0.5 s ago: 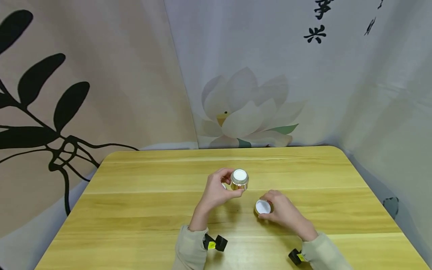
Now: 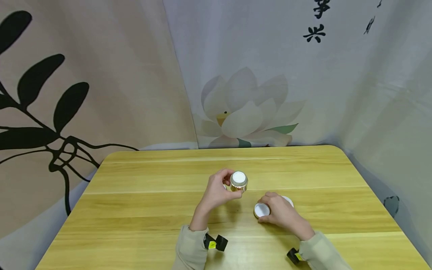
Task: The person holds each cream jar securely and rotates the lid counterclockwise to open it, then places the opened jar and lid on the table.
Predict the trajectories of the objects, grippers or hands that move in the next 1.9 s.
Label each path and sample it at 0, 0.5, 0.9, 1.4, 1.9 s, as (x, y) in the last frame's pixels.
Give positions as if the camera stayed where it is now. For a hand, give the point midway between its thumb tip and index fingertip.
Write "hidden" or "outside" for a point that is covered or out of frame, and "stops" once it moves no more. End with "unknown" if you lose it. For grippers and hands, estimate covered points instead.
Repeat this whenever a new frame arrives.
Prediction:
gold cream jar: (238, 181) (239, 185) (244, 190) (245, 197) (244, 199)
left hand: (235, 184) (237, 188) (242, 193) (241, 199) (240, 202)

